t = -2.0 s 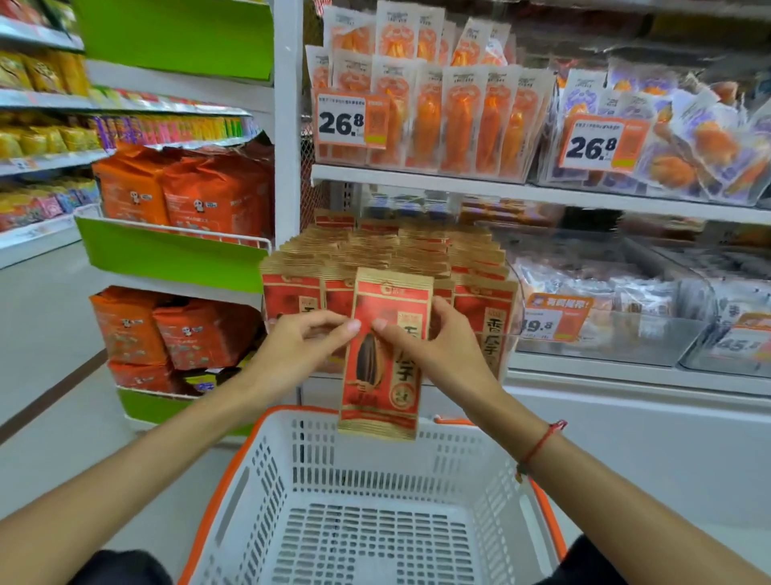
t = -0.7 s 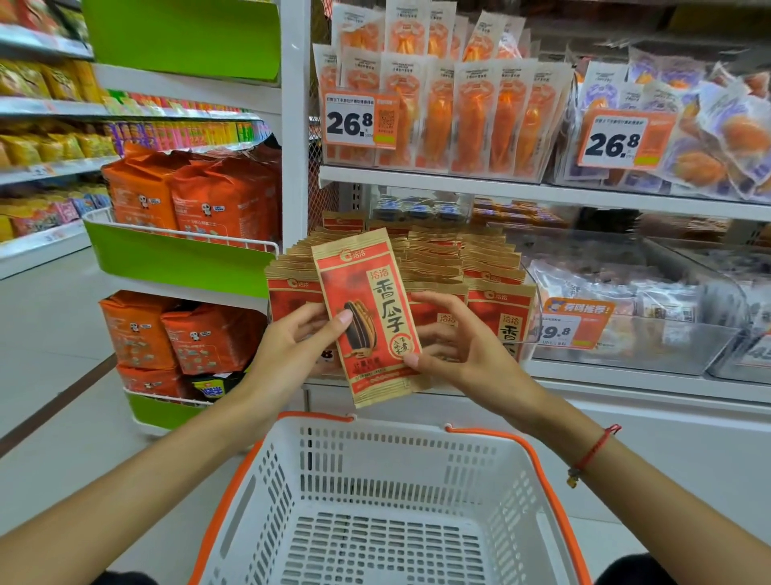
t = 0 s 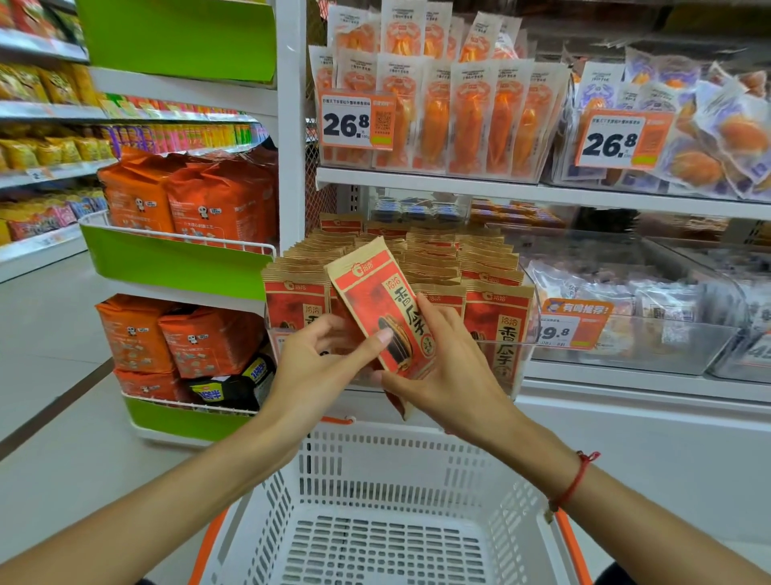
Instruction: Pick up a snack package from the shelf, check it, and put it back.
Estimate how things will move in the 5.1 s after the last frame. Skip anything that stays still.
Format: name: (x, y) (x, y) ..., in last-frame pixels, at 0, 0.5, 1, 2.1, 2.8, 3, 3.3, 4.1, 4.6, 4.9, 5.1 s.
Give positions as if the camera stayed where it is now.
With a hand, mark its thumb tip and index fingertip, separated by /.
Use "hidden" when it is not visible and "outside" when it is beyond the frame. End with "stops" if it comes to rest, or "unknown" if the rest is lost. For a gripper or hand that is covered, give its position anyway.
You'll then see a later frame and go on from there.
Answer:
red and tan sunflower seed packet: (385, 320) (399, 328) (392, 357) (383, 335) (372, 319) (395, 321) (410, 314) (430, 202) (425, 193) (415, 193) (411, 199)
left hand: (384, 328)/(375, 324) (371, 323)/(384, 323) (373, 344)/(371, 332) (358, 317)/(356, 317) (349, 307)/(346, 309) (380, 318)/(368, 318) (403, 324)/(397, 317) (395, 202)/(394, 185) (410, 192)/(409, 183) (398, 192)/(398, 177) (392, 194)/(394, 184)
right hand: (369, 371)/(412, 279) (428, 313)/(386, 321) (427, 313)/(427, 311) (400, 334)/(405, 313) (388, 355)/(409, 302) (366, 369)/(413, 290) (380, 358)/(426, 274) (462, 186)/(429, 206) (443, 187)/(429, 176) (421, 178)/(408, 160) (415, 183)/(405, 170)

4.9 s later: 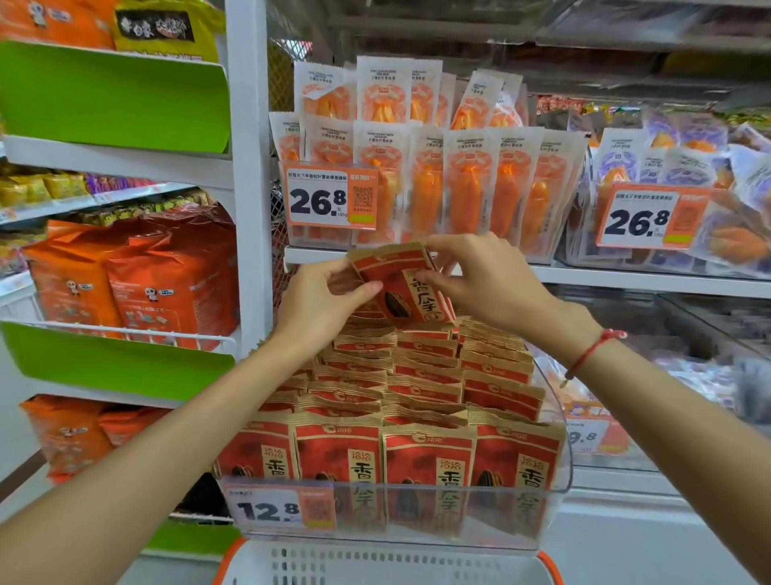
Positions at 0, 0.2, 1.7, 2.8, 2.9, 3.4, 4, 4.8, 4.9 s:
red and tan sunflower seed packet: hidden hidden hidden (430, 292) (435, 283) (414, 462) (400, 546) (409, 583) (414, 570)
left hand: (384, 284)/(383, 267) (376, 285)/(378, 272) (407, 315)/(410, 314) (394, 242)/(404, 222) (394, 251)/(377, 189) (377, 440)/(397, 437) (377, 537)/(387, 502) (391, 568)/(401, 536) (393, 561)/(403, 526)
right hand: (411, 271)/(396, 247) (404, 275)/(391, 257) (434, 354)/(428, 331) (451, 299)/(450, 281) (462, 293)/(460, 270) (452, 437)/(438, 434) (394, 534)/(401, 484) (456, 461)/(440, 509) (451, 470)/(424, 509)

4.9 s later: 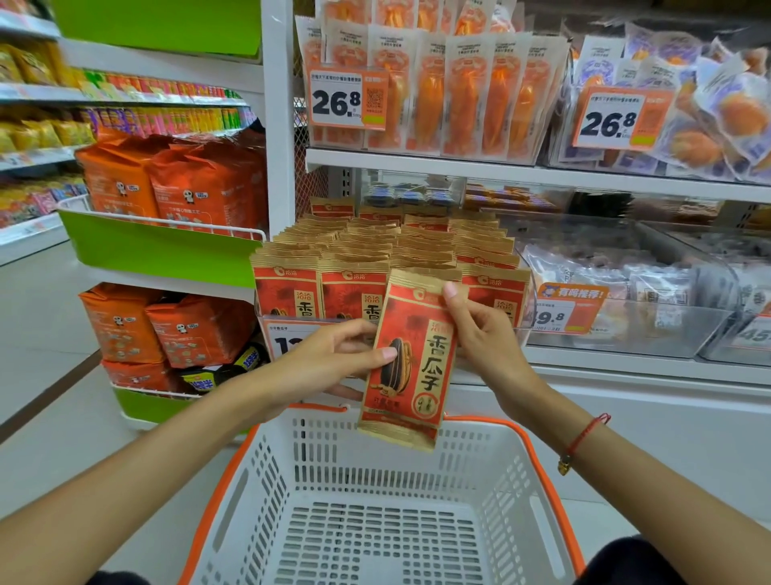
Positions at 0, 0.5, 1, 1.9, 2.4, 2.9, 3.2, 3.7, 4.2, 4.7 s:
red and tan sunflower seed packet: (411, 358) (386, 296) (389, 281) (416, 282) (420, 308) (425, 353) (426, 339) (400, 287) (405, 287) (405, 293)
left hand: (396, 345)/(403, 334) (368, 290)/(373, 282) (367, 281)/(348, 266) (401, 294)/(400, 273) (401, 318)/(395, 284) (404, 349)/(412, 326) (403, 341)/(406, 319) (376, 296)/(374, 274) (411, 316)/(387, 301) (389, 304)/(390, 271)
right hand: (440, 290)/(419, 325) (422, 336)/(412, 300) (418, 341)/(419, 291) (411, 340)/(442, 267) (421, 310)/(455, 296) (457, 289)/(471, 308) (452, 287)/(466, 296) (431, 305)/(433, 278) (390, 352)/(420, 276) (432, 316)/(408, 277)

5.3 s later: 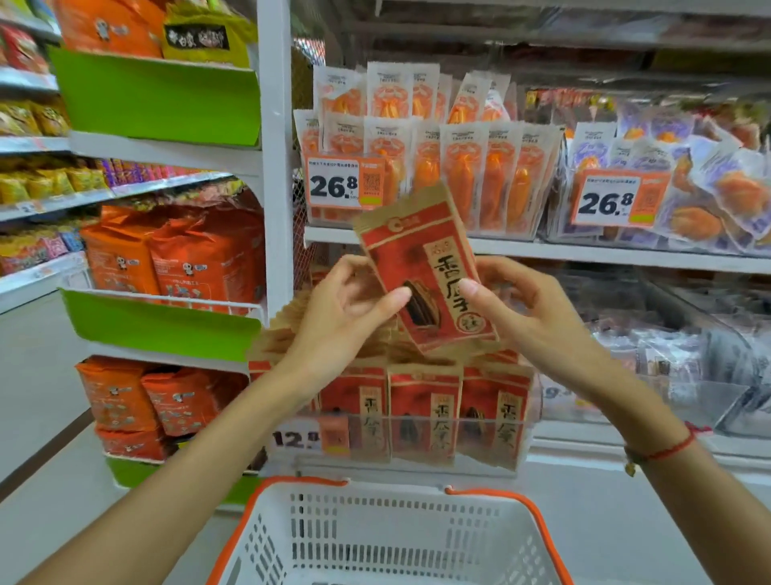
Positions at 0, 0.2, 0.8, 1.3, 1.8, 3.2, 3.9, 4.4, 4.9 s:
red and tan sunflower seed packet: (428, 273) (432, 238) (403, 262) (422, 285) (420, 292) hidden hidden hidden hidden
red and tan sunflower seed packet: hidden hidden hidden hidden hidden (424, 286) (419, 257) (380, 408) (400, 472)
left hand: (407, 292)/(391, 267) (413, 252)/(401, 231) (386, 259)/(387, 249) (406, 275)/(399, 265) (405, 287)/(415, 280) (408, 262)/(412, 261) (379, 211)/(375, 172) (353, 384)/(369, 379) (386, 440)/(393, 424)
right hand: (466, 283)/(446, 271) (453, 242)/(451, 222) (412, 261)/(414, 249) (439, 266)/(440, 267) (436, 290)/(425, 285) (428, 312)/(430, 297) (436, 269)/(432, 253) (390, 398)/(389, 380) (419, 386)/(414, 398)

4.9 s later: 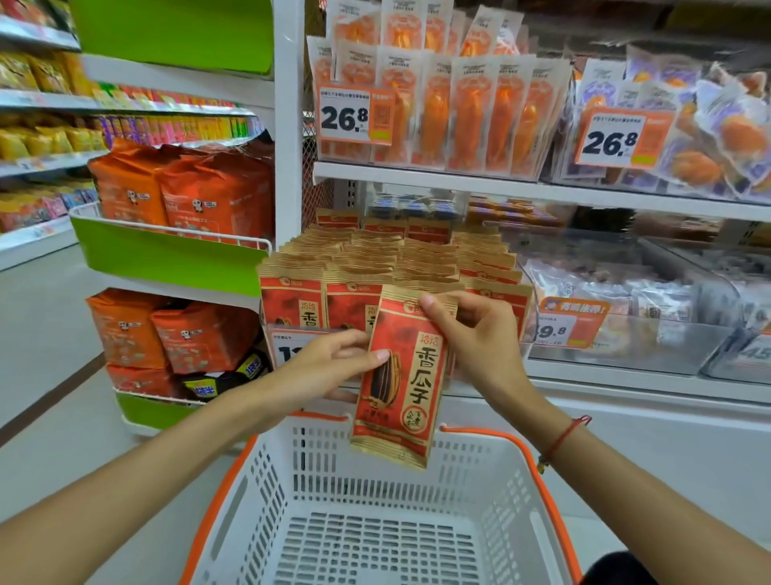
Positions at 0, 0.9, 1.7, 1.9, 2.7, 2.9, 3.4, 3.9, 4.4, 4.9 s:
red and tan sunflower seed packet: (404, 374) (370, 279) (385, 301) (385, 308) (416, 344) (411, 329) (377, 282) (391, 281) (423, 298) (402, 278)
left hand: (391, 344)/(397, 337) (350, 273)/(353, 265) (415, 310)/(412, 283) (393, 301)/(402, 277) (396, 322)/(398, 299) (389, 316)/(389, 290) (355, 279)/(350, 257) (403, 296)/(379, 271) (376, 297)/(381, 277) (372, 285)/(366, 255)
right hand: (424, 297)/(418, 307) (413, 342)/(406, 294) (378, 374)/(396, 311) (364, 361)/(406, 280) (447, 284)/(457, 297) (441, 283)/(451, 289) (414, 320)/(419, 278) (386, 343)/(421, 267) (483, 316)/(413, 320) (438, 285)/(439, 245)

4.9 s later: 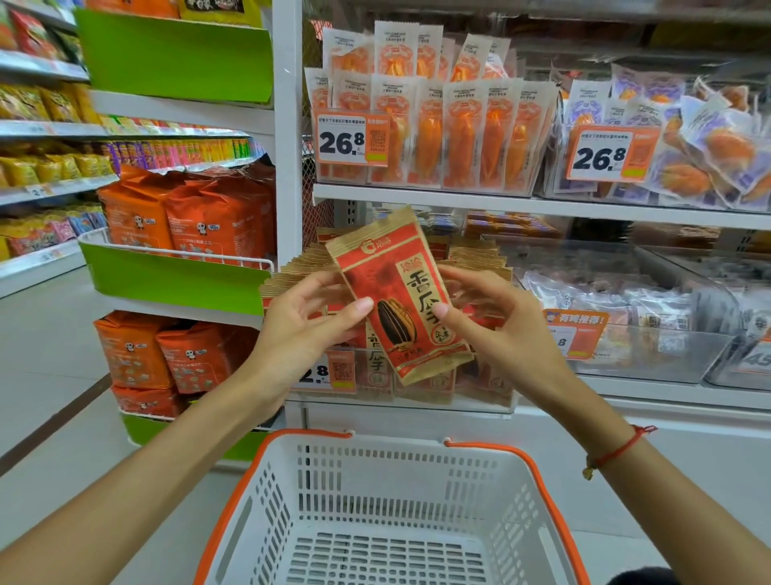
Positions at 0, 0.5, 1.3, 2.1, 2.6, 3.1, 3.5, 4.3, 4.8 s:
red and tan sunflower seed packet: (399, 297) (445, 206) (433, 222) (424, 252) (425, 255) hidden hidden hidden hidden
red and tan sunflower seed packet: hidden hidden hidden hidden hidden (430, 241) (431, 247) (427, 250) (413, 218)
left hand: (370, 304)/(364, 274) (418, 198)/(419, 175) (413, 198)/(409, 200) (410, 229)/(410, 225) (408, 235)/(418, 235) (407, 236)/(409, 248) (413, 240)/(417, 236) (417, 239)/(414, 241) (399, 201)/(401, 201)
right hand: (434, 302)/(434, 264) (464, 213)/(473, 195) (447, 218)/(450, 218) (439, 234)/(431, 234) (434, 253)/(426, 240) (425, 254)/(424, 252) (417, 258)/(424, 257) stops

